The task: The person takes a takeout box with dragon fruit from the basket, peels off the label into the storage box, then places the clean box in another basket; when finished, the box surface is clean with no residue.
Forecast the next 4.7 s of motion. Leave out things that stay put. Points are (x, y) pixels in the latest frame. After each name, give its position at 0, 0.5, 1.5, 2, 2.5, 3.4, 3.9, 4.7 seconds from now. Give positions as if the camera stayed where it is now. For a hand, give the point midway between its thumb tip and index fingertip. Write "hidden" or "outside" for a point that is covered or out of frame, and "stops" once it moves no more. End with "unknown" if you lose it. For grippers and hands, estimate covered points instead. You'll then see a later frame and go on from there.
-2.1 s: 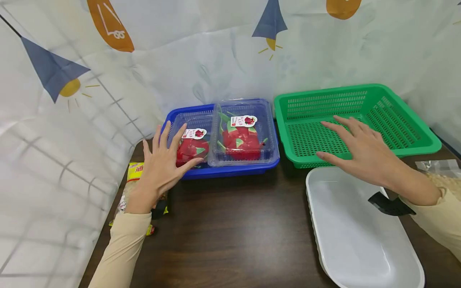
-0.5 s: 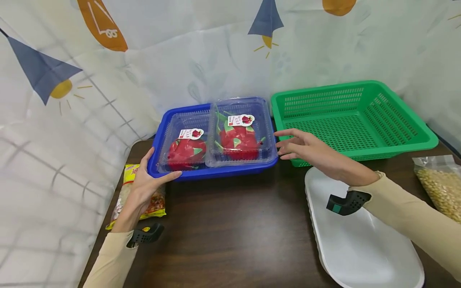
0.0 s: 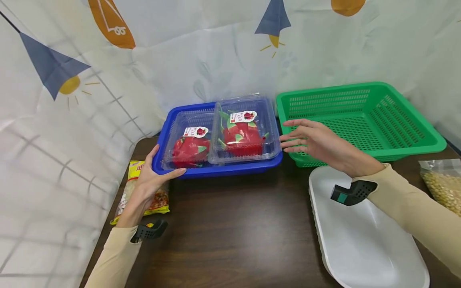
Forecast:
clear takeout box with dragon fruit: (243, 130) (243, 131) (239, 125) (239, 126) (239, 125) (250, 116) (262, 135) (268, 206)
white dragon fruit label sticker: (243, 117) (239, 117) (231, 112) (232, 113) (233, 113) (245, 100) (255, 113) (262, 191)
right hand: (280, 127) (271, 132) (258, 126) (253, 117) (250, 116) (273, 100) (297, 112) (298, 160)

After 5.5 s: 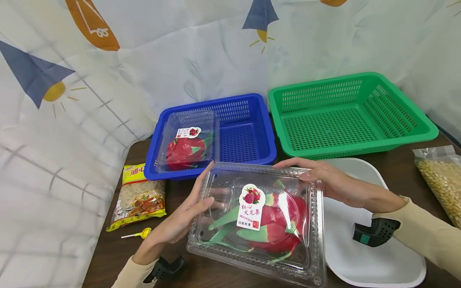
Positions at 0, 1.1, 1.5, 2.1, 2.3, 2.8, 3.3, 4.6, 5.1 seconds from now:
clear takeout box with dragon fruit: (257, 219) (250, 218) (248, 213) (249, 206) stops
white dragon fruit label sticker: (251, 206) (245, 208) (245, 202) (245, 195) stops
left hand: (205, 180) (197, 193) (198, 190) (198, 187) (198, 187) (198, 187) (198, 188) (191, 191) (225, 199)
right hand: (281, 171) (276, 182) (276, 184) (278, 177) (277, 176) (275, 175) (274, 175) (281, 172) (252, 183)

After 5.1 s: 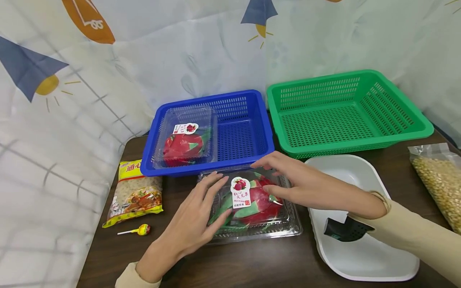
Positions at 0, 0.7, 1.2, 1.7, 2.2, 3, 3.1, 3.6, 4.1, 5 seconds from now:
white dragon fruit label sticker: (241, 192) (241, 193) (241, 194) (240, 195) (241, 200) (276, 203) (292, 202) (333, 199) (324, 202) (320, 201)
right hand: (250, 180) (230, 189) (228, 187) (224, 182) (230, 193) (271, 192) (286, 192) (326, 194) (315, 197) (310, 195)

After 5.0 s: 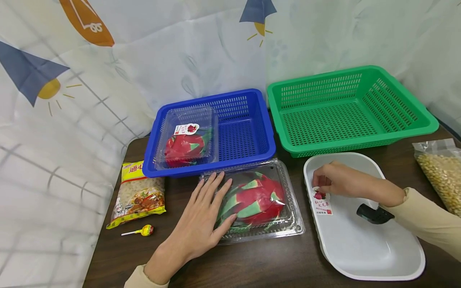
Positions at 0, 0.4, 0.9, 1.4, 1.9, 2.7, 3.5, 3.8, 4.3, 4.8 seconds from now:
clear takeout box with dragon fruit: hidden hidden (248, 201) (249, 201) (249, 201) (248, 202) (247, 201) (248, 206) (253, 206) (262, 183)
white dragon fruit label sticker: (322, 201) (323, 203) (321, 211) (321, 211) (321, 211) (321, 211) (321, 211) (321, 211) (321, 211) hidden
right hand: (312, 194) (311, 198) (311, 191) (295, 178) (276, 179) (274, 180) (274, 183) (279, 184) (297, 176) (308, 152)

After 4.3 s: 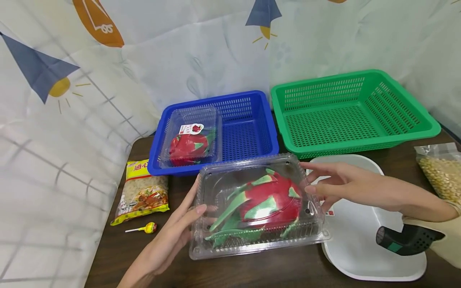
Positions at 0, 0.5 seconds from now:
clear takeout box with dragon fruit: (257, 205) (266, 182)
left hand: (193, 188) (197, 170)
right hand: (300, 176) (312, 152)

